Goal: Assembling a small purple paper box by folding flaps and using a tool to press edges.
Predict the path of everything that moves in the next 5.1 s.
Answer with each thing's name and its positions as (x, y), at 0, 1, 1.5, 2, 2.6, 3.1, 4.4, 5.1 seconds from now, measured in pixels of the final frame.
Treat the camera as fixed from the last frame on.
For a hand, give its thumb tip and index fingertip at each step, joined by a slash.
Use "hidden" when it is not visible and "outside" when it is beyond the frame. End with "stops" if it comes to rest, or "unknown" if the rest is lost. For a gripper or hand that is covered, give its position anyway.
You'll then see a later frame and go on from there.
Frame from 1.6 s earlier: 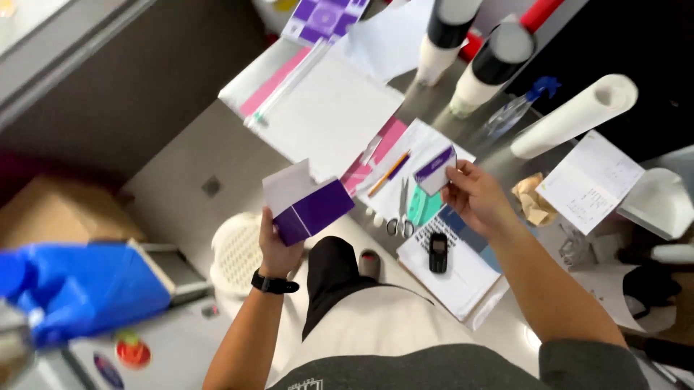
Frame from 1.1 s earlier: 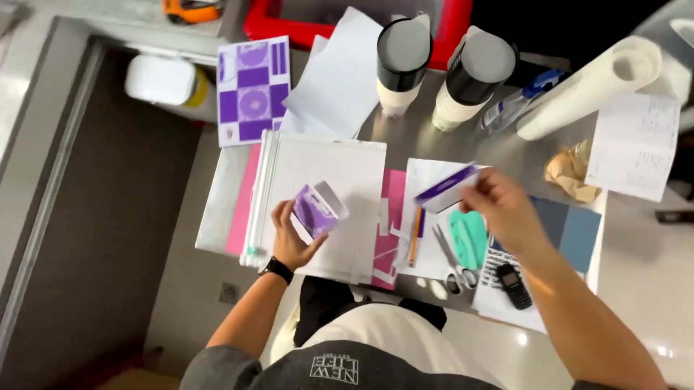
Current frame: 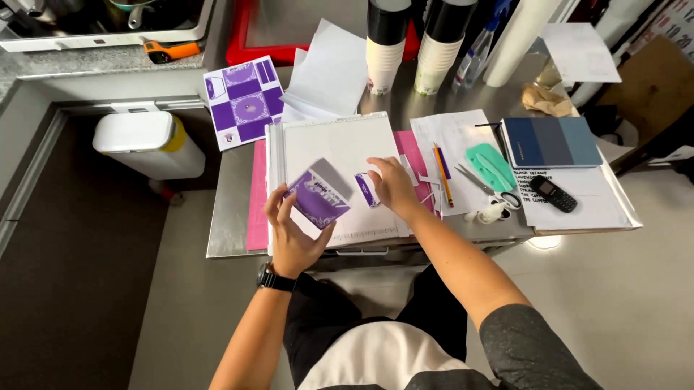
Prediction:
folded purple paper box: (319, 195) (314, 181) (313, 180) (303, 148) stops
small purple and white paper flap: (369, 188) (371, 182) (368, 185) (368, 186) (355, 192) (339, 208) (268, 212) (313, 204)
orange pencil: (442, 174) (442, 174) (442, 174) (442, 174) (442, 174) (436, 152) (348, 231) (421, 202)
left hand: (333, 219)/(294, 194) (316, 206)/(284, 163) (322, 206)/(298, 181) (330, 211)/(324, 190) (351, 198)/(355, 181) (320, 214)/(335, 205) (264, 213)/(253, 222) (312, 208)/(299, 207)
right hand: (369, 168)/(368, 161) (433, 199)/(432, 188) (370, 186)/(382, 168) (366, 199)/(372, 175) (359, 197)/(357, 181) (436, 174)/(441, 161) (330, 220)/(334, 218) (399, 189)/(401, 190)

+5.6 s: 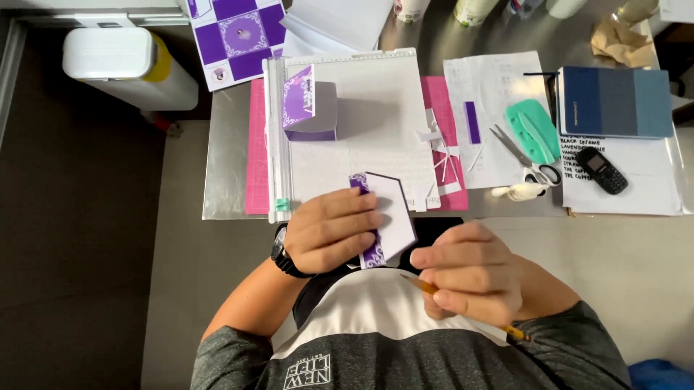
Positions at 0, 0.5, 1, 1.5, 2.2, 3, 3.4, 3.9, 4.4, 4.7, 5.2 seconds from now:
small purple and white paper flap: (385, 220) (404, 226) (410, 232) (412, 231) (415, 233) (376, 196) (379, 204) (397, 213) (406, 221) (408, 221) (402, 210)
orange pencil: (468, 308) (470, 310) (472, 311) (473, 310) (475, 308) (482, 232) (437, 237) (507, 316) (498, 314) (498, 313) (492, 315)
left hand: (369, 239)/(371, 237) (385, 254)/(402, 266) (394, 267)/(405, 272) (395, 267)/(406, 272) (394, 264)/(406, 263) (369, 200)/(330, 180) (379, 212)/(350, 177) (384, 237)/(392, 231) (396, 246)/(405, 242) (391, 252)/(403, 242) (395, 253)/(400, 253)
right hand: (428, 297)/(443, 297) (440, 294)/(450, 297) (443, 295)/(456, 298) (442, 292)/(456, 296) (449, 295)/(460, 296) (429, 212)/(450, 186) (414, 213)/(423, 221) (463, 294)/(472, 289) (441, 283)/(453, 278) (445, 280)/(453, 277) (445, 285)/(456, 287)

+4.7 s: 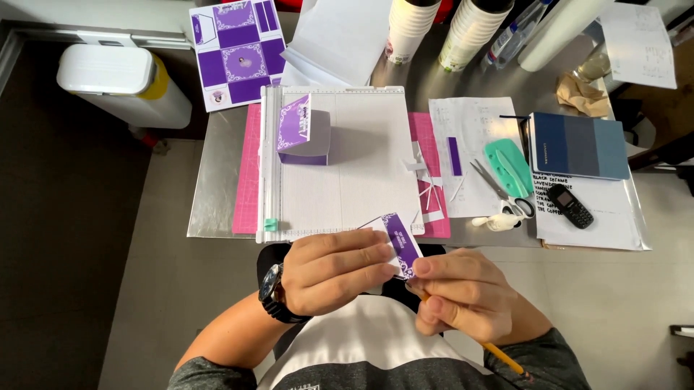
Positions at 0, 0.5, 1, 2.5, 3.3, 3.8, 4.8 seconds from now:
small purple and white paper flap: (394, 246) (388, 236) (385, 230) (386, 242) (389, 250) (387, 251) (393, 251)
orange pencil: (477, 337) (472, 337) (472, 335) (476, 338) (475, 352) (473, 353) (472, 330)
left hand: (378, 275)/(389, 266) (381, 277)/(386, 276) (379, 273)/(383, 277) (374, 243)/(378, 258) (377, 276)/(382, 278) (373, 276)/(382, 280) (374, 245)/(379, 254)
right hand: (427, 305)/(435, 302) (428, 310)/(438, 313) (428, 307)/(435, 309) (424, 293)/(423, 295) (423, 315)/(437, 317) (421, 316)/(435, 316) (423, 295)/(423, 296)

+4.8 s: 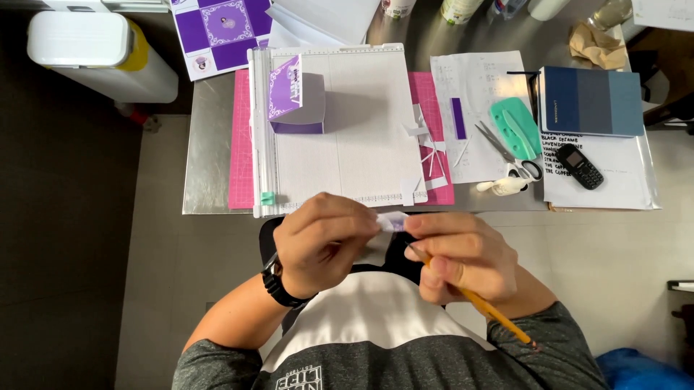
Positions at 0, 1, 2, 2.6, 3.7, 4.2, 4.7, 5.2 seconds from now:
small purple and white paper flap: (391, 222) (361, 168) (328, 168) (328, 168) (328, 162) (336, 165) stops
orange pencil: (475, 299) (422, 204) (467, 111) stops
mint green scoring tool: (516, 130) (516, 130) (513, 126) (492, 91) (339, 143) (348, 148) stops
left hand: (371, 217)/(376, 226) (340, 169)/(335, 165) (320, 161)/(325, 151) (317, 155)/(320, 144) (324, 178)/(323, 149) (331, 187)/(331, 158) (334, 189)/(330, 163) (333, 183)/(331, 163)
right hand: (424, 266)/(424, 267) (384, 182)/(400, 167) (506, 142)/(537, 98) (505, 110)/(497, 99) (334, 175)/(333, 142) (345, 183)/(346, 151) (341, 190)/(343, 156) (343, 192)/(342, 157)

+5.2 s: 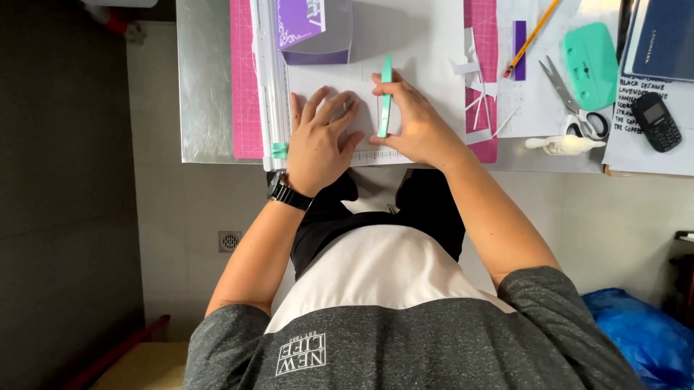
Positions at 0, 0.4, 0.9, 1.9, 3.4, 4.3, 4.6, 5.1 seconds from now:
mint green scoring tool: (385, 97) (386, 97) (385, 96) (387, 98) (387, 99) (411, 57) (406, 58) (406, 60)
left hand: (358, 131)/(358, 105) (360, 130)/(359, 103) (361, 130)/(359, 106) (359, 127)/(360, 103) (360, 128)/(361, 102) (356, 130)/(355, 91) stops
right hand: (371, 143)/(373, 99) (374, 142)/(374, 98) (373, 143)/(376, 102) (376, 142)/(377, 103) (375, 143)/(378, 103) (385, 54)/(390, 73) (388, 58)/(386, 71) (388, 53)/(380, 81)

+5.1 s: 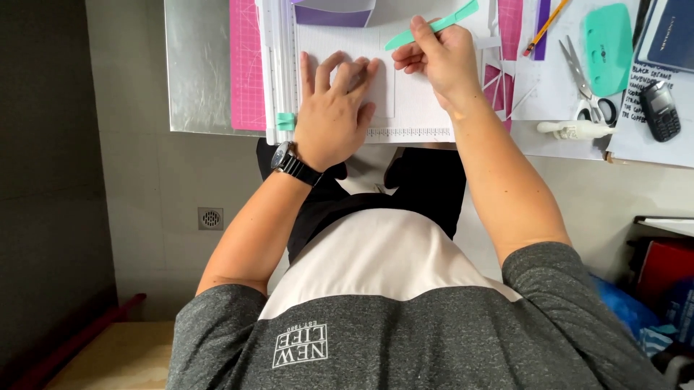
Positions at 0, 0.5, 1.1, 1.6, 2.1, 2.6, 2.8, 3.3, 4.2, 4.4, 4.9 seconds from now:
mint green scoring tool: (433, 26) (444, 44) (488, 125) (437, 32) (422, 28) (412, 30) (411, 29) (407, 33) (404, 37) (404, 40) (420, 66)
right hand: (415, 17)/(401, 49) (431, 51)/(414, 54) (461, 133)/(435, 130) (409, 40)/(400, 52) (396, 34)/(389, 45) (398, 36)/(389, 45) (395, 29)/(388, 42) (395, 32)/(388, 44) (397, 33)/(391, 40) (396, 40)/(391, 49) (395, 78)/(389, 81)

